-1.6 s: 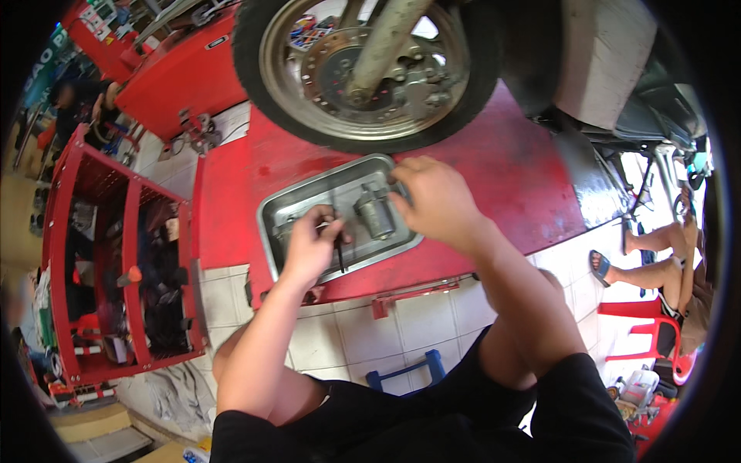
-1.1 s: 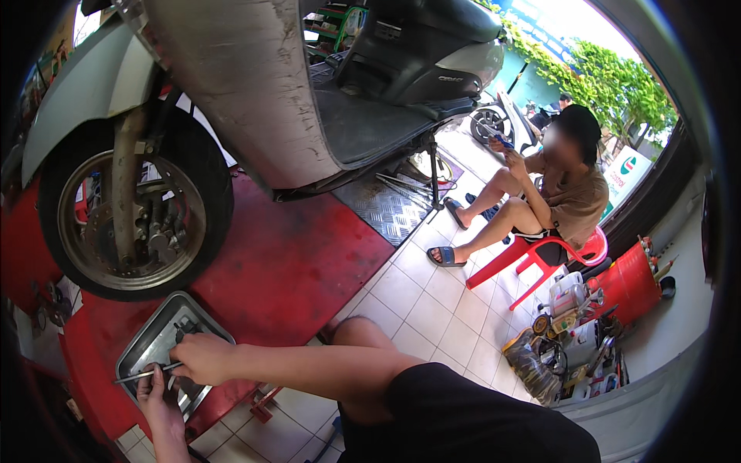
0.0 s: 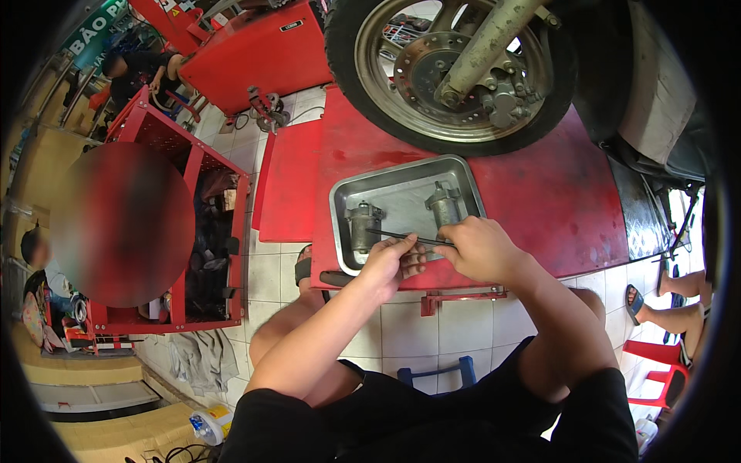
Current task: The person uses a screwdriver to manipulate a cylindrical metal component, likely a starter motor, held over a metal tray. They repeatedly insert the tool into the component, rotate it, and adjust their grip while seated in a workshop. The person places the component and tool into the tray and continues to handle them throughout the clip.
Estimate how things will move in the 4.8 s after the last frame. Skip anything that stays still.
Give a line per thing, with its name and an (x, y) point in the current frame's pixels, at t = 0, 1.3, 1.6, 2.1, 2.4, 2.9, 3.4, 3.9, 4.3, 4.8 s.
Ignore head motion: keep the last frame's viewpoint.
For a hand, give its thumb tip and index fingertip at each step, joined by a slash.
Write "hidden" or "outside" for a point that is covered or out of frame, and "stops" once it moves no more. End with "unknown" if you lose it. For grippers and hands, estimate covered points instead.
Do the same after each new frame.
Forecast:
thin black screwdriver shaft: (411, 238) (389, 230) (391, 230) (464, 198) (471, 209) (454, 214) (437, 226) (428, 216) (429, 216) (426, 194)
left hand: (413, 233)/(414, 243) (408, 240)/(409, 239) (406, 239)/(407, 238) (412, 241)/(416, 233) (415, 241)/(419, 235) (412, 238)/(410, 228) (413, 234)/(414, 228) (397, 225)/(398, 224) (397, 227)/(396, 224) (402, 210)/(401, 206)
right hand: (444, 250)/(453, 247) (435, 239)/(431, 237) (435, 238)/(431, 237) (507, 198)/(506, 195) (509, 207)/(508, 204) (496, 209)/(495, 207) (469, 223)/(466, 217) (521, 198)/(519, 193) stops

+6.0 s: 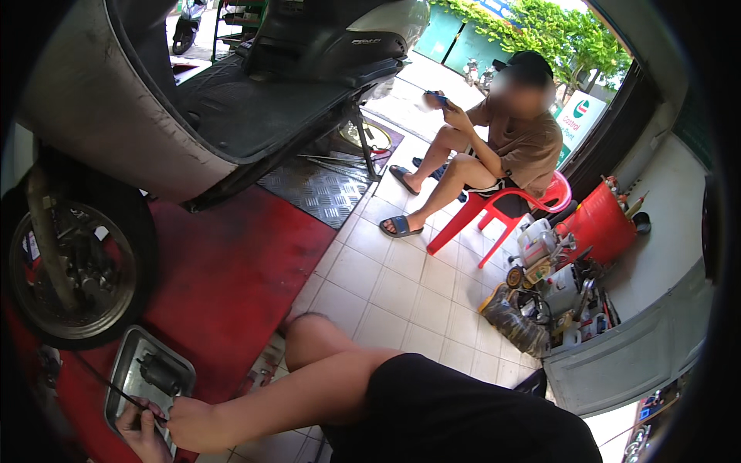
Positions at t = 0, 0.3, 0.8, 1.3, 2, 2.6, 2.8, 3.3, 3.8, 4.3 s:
thin black screwdriver shaft: (120, 392) (139, 385) (148, 367) (145, 385) (145, 392) (128, 398) (139, 404) (147, 399) (147, 400) (128, 394)
left hand: (146, 410)/(145, 402) (127, 378)/(124, 367) (154, 389)/(160, 390) (148, 406)/(152, 404) (136, 422)/(141, 424) (123, 424)/(126, 422) (124, 422)/(121, 419) (133, 417)/(131, 415) (134, 419)/(141, 421) (123, 412)/(133, 417)
right hand: (206, 444)/(197, 436) (243, 450)/(232, 446) (247, 454)/(241, 452) (245, 443)/(246, 442) (249, 450)/(247, 448) (237, 455)/(229, 452) (237, 451)/(229, 448) (244, 451)/(237, 447) stops

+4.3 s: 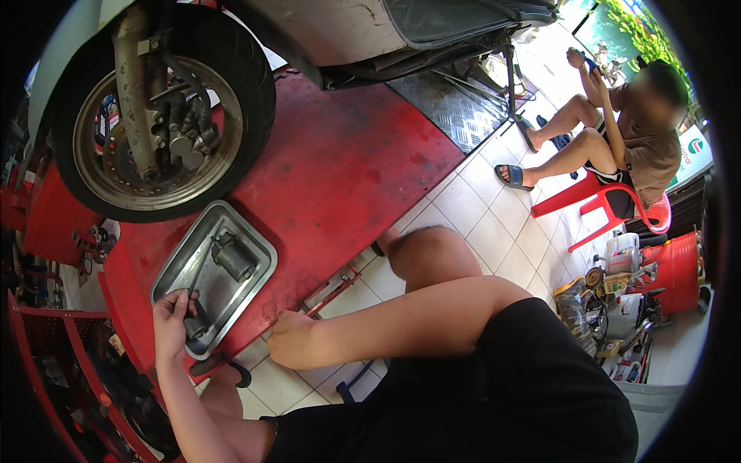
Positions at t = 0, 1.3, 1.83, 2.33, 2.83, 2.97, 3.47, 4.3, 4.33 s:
thin black screwdriver shaft: (198, 272) (210, 284) (224, 277) (217, 280) (190, 267) (206, 279) (199, 265) (218, 271) (217, 271)
left hand: (185, 291)/(194, 298) (208, 299)/(208, 297) (200, 305)/(197, 303) (193, 303)/(194, 304) (179, 289)/(185, 294) (181, 290)/(180, 292) (188, 286)/(194, 289) (190, 296)/(188, 292) (190, 296)/(187, 292)
right hand: (299, 352)/(299, 350) (261, 245)/(267, 226) (277, 239)/(288, 218) (274, 242)/(284, 221) (272, 244)/(280, 224) (271, 246)/(280, 225) (274, 246)/(283, 226) (273, 255)/(283, 237) (273, 255)/(283, 237)

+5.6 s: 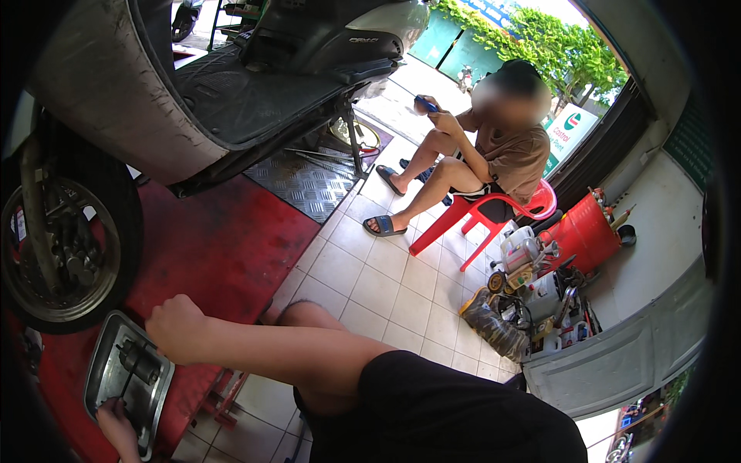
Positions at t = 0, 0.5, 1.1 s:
left hand: (115, 405)/(112, 402) (115, 406)/(111, 402) (129, 398)/(140, 402)
right hand: (165, 356)/(168, 335) (166, 358)/(169, 336) (130, 394)/(133, 377)

